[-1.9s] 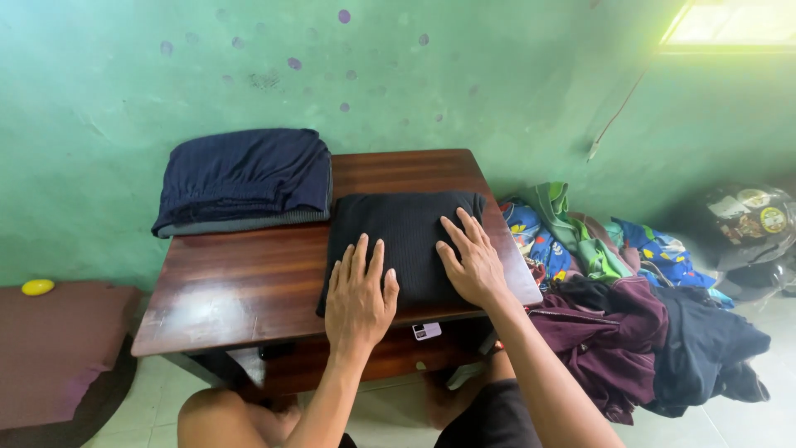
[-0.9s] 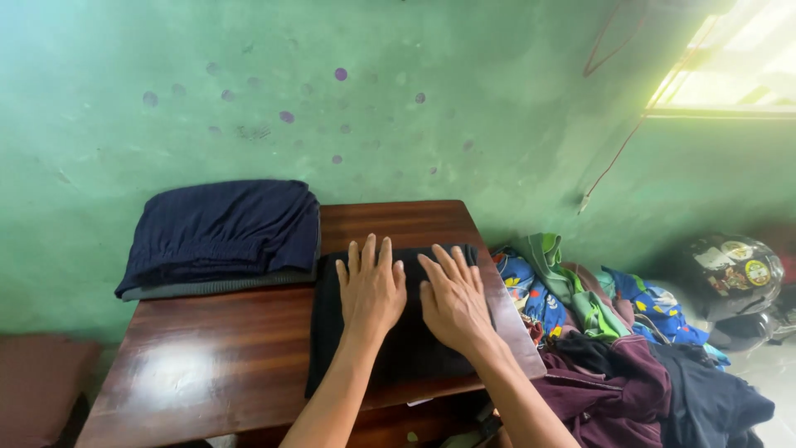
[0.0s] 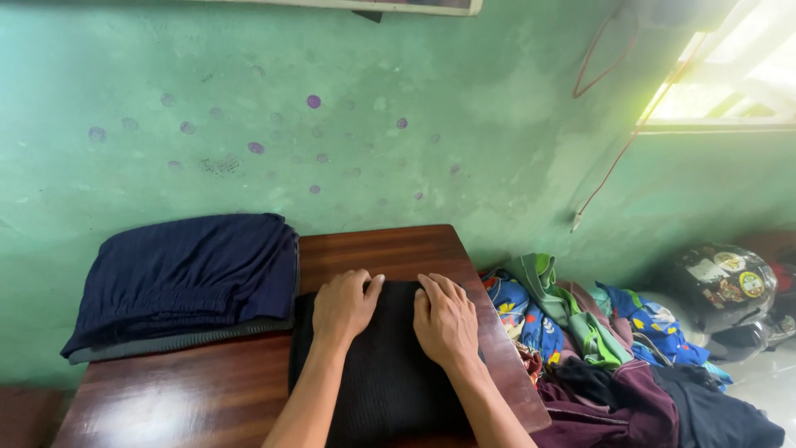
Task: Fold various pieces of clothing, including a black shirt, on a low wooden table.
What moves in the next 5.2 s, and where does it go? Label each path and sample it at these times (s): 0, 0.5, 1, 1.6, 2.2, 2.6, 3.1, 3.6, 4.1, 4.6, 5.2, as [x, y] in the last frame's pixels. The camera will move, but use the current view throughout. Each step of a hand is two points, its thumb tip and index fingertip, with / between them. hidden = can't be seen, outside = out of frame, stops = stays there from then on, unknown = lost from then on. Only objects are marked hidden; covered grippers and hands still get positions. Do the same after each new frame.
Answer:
folded black ribbed garment: [388, 358] [388, 358] [388, 358] [399, 329] [419, 340] [382, 365] [157, 245] [223, 283] [198, 278] [212, 283] [212, 283]
left hand: [384, 280]/[369, 287] [369, 273]/[360, 291] [367, 282]/[366, 280] [343, 318]/[334, 304] [376, 346]/[354, 371] [275, 367]/[255, 351] outside [141, 294]/[100, 297] [92, 258]/[48, 236] [179, 247]/[139, 234] [192, 258]/[167, 233]
right hand: [420, 292]/[423, 272] [409, 301]/[420, 274] [460, 331]/[475, 308] [440, 326]/[479, 357] [446, 315]/[460, 325] [413, 327]/[415, 311] [196, 231]/[234, 200] [252, 262]/[302, 230] [228, 256]/[288, 205] [208, 265]/[227, 227] [209, 261]/[223, 226]

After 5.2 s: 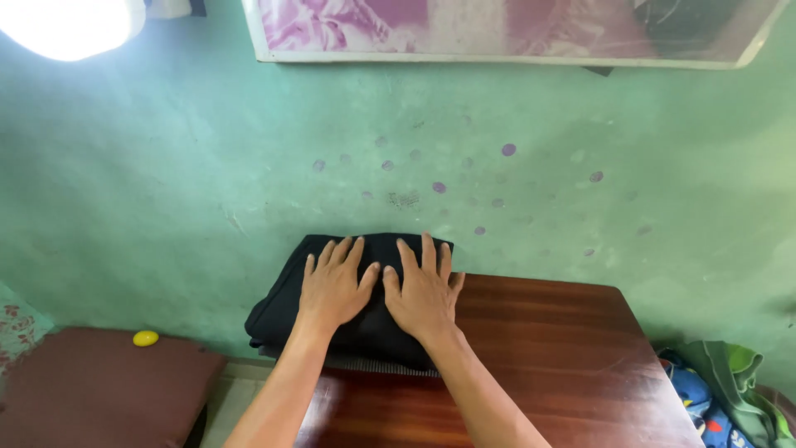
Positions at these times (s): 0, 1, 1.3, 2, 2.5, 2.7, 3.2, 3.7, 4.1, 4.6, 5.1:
loose black garment: outside outside outside outside outside outside outside [732, 370] [727, 368] [713, 355] [724, 347]
left hand: [374, 266]/[356, 238] [625, 380]/[628, 355] outside [737, 400]/[728, 342] outside outside [725, 313]/[724, 288] [723, 379]/[724, 341] [729, 374]/[734, 338] [717, 365]/[722, 329] [738, 379]/[746, 337]
right hand: [389, 273]/[403, 242] [617, 446]/[606, 405] outside outside outside outside outside outside outside/[738, 430] outside outside

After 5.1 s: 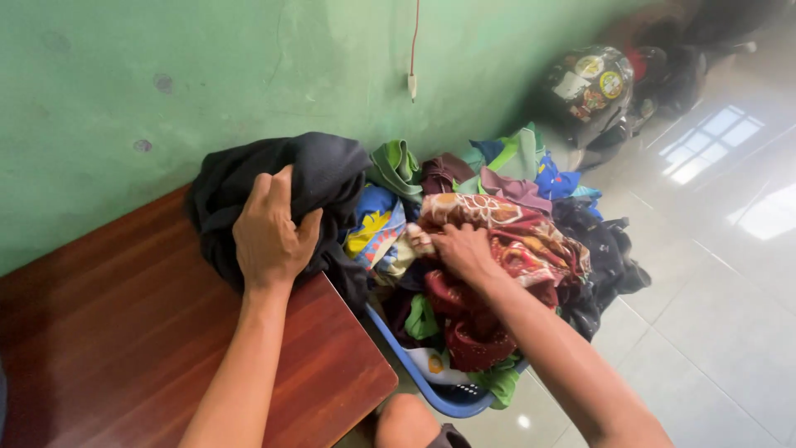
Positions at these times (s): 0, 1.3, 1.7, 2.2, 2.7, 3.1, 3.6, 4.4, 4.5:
loose black garment: [284, 193] [316, 154] [362, 220] [251, 177] [224, 217] [179, 228] stops
red batik cloth: [510, 268] [542, 320] stops
blue garment with red and yellow print: [376, 224] [473, 235] [472, 231] [484, 230] [508, 252] stops
dark blue cartoon-print garment: hidden [356, 219] [356, 219] [356, 219] [344, 223] [367, 217] [416, 197] [357, 162] [357, 162]
beige garment: hidden hidden hidden hidden hidden hidden hidden [408, 215] [440, 196]
left hand: [319, 213]/[290, 171] [350, 126]/[323, 104] [355, 195]/[330, 178] [183, 120]/[129, 62] [156, 237]/[119, 197] [342, 221]/[329, 178] [416, 224]/[401, 171] [382, 232]/[386, 185] [400, 224]/[404, 187]
right hand: [443, 244]/[432, 240] [537, 273]/[542, 252] [523, 266]/[531, 223] [437, 250]/[415, 225] [377, 253]/[365, 211] [393, 214]/[395, 213] [456, 189]/[466, 176] [454, 149]/[443, 155] [512, 110]/[496, 111]

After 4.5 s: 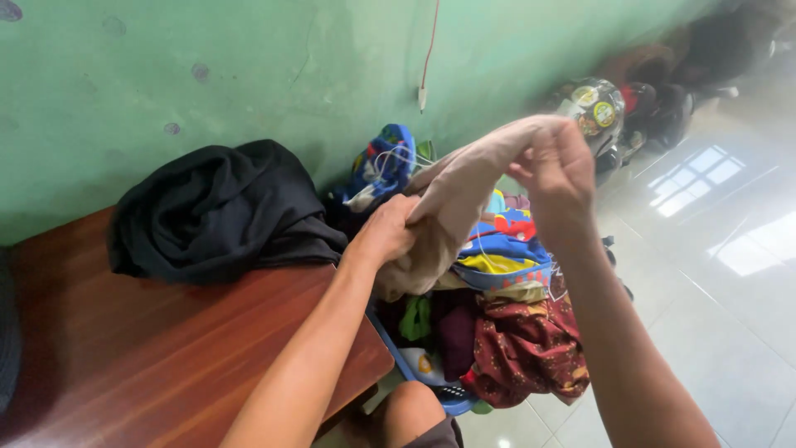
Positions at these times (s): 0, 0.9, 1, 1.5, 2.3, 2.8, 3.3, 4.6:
loose black garment: [221, 214] [221, 214] [221, 214] [270, 296] [36, 421] [40, 443] outside outside
beige garment: [454, 205] [513, 187] [477, 219] [475, 248] stops
left hand: [414, 229]/[420, 193] [437, 124]/[421, 104] [403, 141]/[385, 107] [245, 266]/[229, 238] outside outside outside outside
right hand: [541, 131]/[525, 130] [672, 144]/[673, 100] [600, 190]/[599, 156] [325, 293]/[331, 222] [282, 190]/[277, 167] [197, 365]/[179, 310] [273, 199]/[264, 172] [178, 331]/[169, 302]

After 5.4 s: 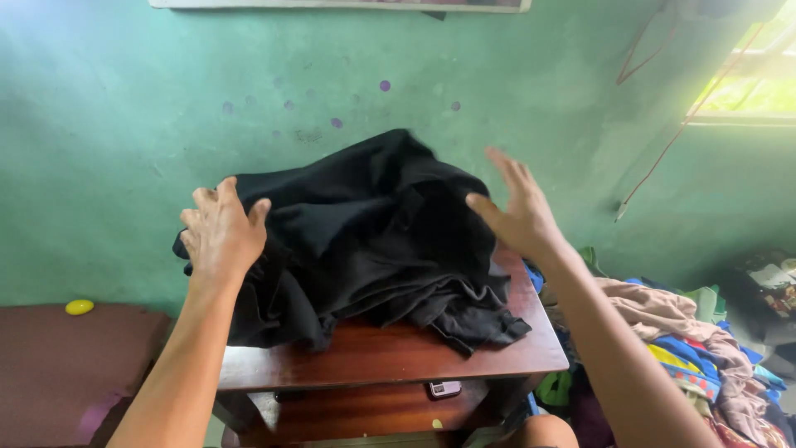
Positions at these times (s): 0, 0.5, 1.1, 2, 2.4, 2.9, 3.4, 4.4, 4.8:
loose black garment: [367, 243] [356, 270] [377, 285] [404, 332] [400, 327] [366, 298] [313, 321] [401, 322] [395, 325]
left hand: [259, 195]/[240, 183] [330, 310]/[327, 264] [315, 292]/[292, 267] [387, 301]/[367, 270] [351, 289]/[352, 285] [318, 251]/[305, 243] [414, 271]/[420, 272] [379, 260]/[380, 249] [359, 278]/[372, 243]
right hand: [473, 200]/[489, 149] [526, 257]/[518, 255] [464, 312]/[466, 279] [489, 277]/[501, 247] [501, 256]/[505, 249] [485, 209]/[482, 211] [442, 287]/[439, 269] [500, 258]/[485, 242] [488, 279]/[476, 279]

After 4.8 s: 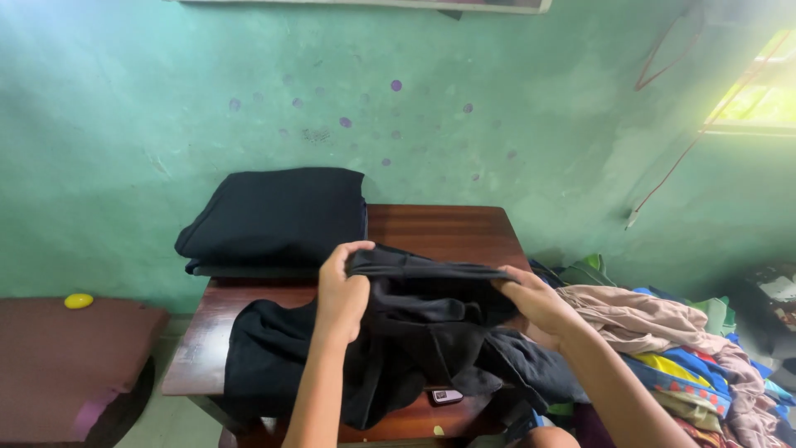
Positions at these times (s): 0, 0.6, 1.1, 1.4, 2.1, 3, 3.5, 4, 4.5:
loose black garment: [398, 330] [397, 319] [406, 329] [419, 314] [388, 328] [409, 307] [399, 301] [427, 292] [403, 322]
left hand: [362, 280]/[377, 244] [369, 230]/[355, 268] [402, 243]/[392, 278] [407, 249]/[391, 225] [371, 232]/[379, 234] [411, 217]/[399, 210] [400, 209]/[390, 212] [409, 275]/[411, 254] [410, 270]/[377, 239]
right hand: [496, 284]/[483, 284] [478, 261]/[467, 261] [451, 266]/[446, 252] [468, 242]/[460, 226] [480, 250]/[478, 247] [494, 247]/[499, 218] [462, 231]/[458, 229] [568, 184]/[548, 192] [419, 307]/[430, 270]

